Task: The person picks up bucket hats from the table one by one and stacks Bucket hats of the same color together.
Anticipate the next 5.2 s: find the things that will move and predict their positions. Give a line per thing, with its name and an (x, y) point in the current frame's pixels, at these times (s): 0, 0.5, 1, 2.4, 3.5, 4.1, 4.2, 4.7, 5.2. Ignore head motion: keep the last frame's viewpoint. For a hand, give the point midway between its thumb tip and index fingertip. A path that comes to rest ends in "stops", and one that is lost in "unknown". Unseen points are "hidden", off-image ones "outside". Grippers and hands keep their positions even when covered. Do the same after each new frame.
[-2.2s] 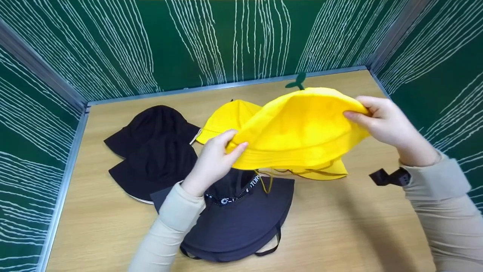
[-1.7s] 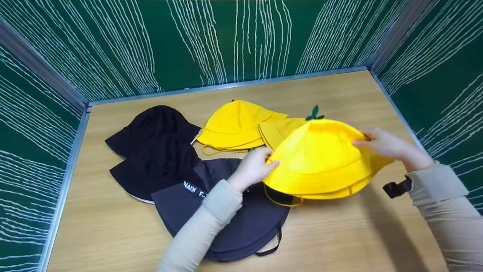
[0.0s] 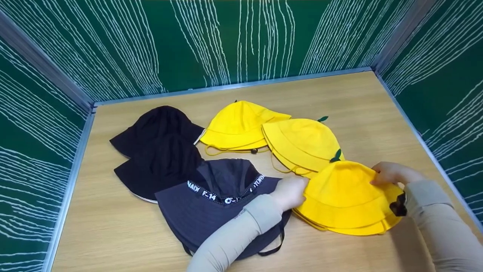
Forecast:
yellow bucket hat with green sprout: (349, 196) (348, 196) (345, 196) (355, 219) stops
yellow bucket hat with green sprout: (302, 144) (302, 144) (302, 144) (303, 146) (299, 135) (309, 137) (313, 139) (311, 151) (303, 153)
left hand: (315, 190) (316, 187) (300, 182) (282, 184) (283, 184) (263, 147) (259, 141) (268, 148) (263, 148)

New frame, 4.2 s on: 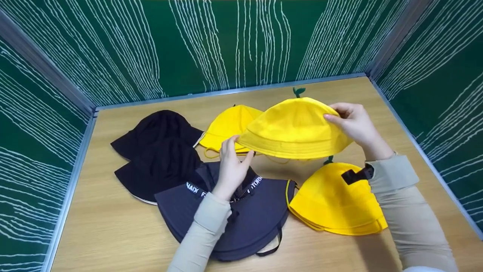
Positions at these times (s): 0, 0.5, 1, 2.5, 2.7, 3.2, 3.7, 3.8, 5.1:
yellow bucket hat with green sprout: (296, 128) (297, 143) (291, 144) (326, 162) (332, 166) (339, 176) (345, 185) stops
left hand: (256, 143) (265, 150) (260, 149) (296, 164) (299, 166) (308, 173) (313, 187) (314, 188) (314, 196)
right hand: (332, 111) (329, 122) (329, 126) (375, 155) (380, 160) (391, 172) (394, 181) (393, 181) (395, 187)

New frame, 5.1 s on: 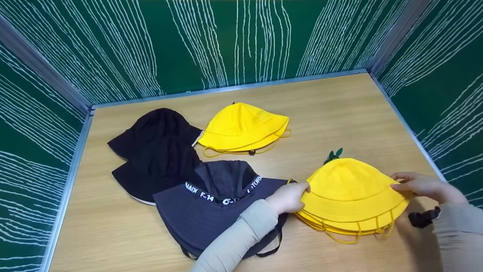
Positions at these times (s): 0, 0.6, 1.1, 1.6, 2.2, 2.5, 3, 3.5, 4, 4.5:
yellow bucket hat with green sprout: (352, 193) (349, 196) (347, 197) (339, 193) stops
left hand: (315, 196) (313, 197) (319, 198) (310, 183) (246, 177) (215, 183) (201, 196) stops

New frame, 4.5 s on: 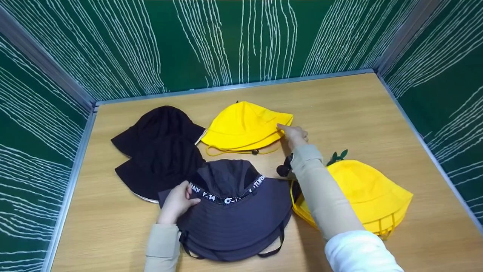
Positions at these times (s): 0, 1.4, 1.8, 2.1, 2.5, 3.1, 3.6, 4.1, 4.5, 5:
yellow bucket hat with green sprout: (246, 126) (259, 119) (259, 116) (254, 117) (251, 124) (255, 123) (261, 123) (274, 126) (317, 113) (353, 121)
left hand: (205, 197) (205, 196) (201, 184) (199, 161) (216, 147) (220, 139) (228, 137) (239, 136) (268, 129) (297, 141)
right hand: (295, 127) (294, 109) (294, 103) (293, 102) (292, 107) (309, 107) (325, 106) (334, 118) (379, 101) (420, 103)

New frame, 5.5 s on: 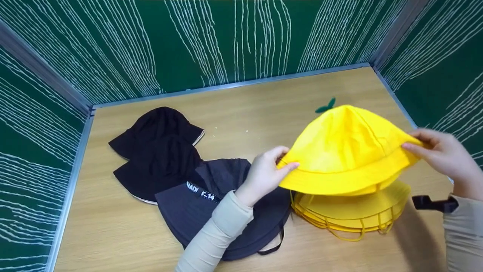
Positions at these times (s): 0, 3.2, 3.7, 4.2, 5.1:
yellow bucket hat with green sprout: (347, 151) (356, 186) (350, 187) (363, 187) (363, 187)
left hand: (306, 158) (320, 185) (320, 181) (299, 178) (202, 173)

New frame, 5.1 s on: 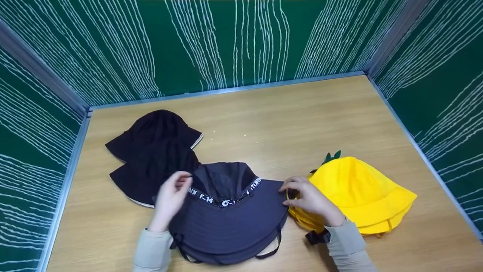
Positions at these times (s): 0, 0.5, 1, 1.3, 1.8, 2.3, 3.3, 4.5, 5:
black bucket hat with white trim: (151, 170) (151, 170) (151, 170) (157, 170) (157, 167) (156, 156) (201, 133) (246, 168) (250, 159)
left hand: (200, 176) (145, 170) (135, 181) (136, 183) (135, 172) (128, 151) (171, 125) (217, 161) (210, 172)
right hand: (290, 196) (290, 197) (289, 197) (289, 197) (289, 196) (289, 196) (292, 191) (293, 175) (311, 163)

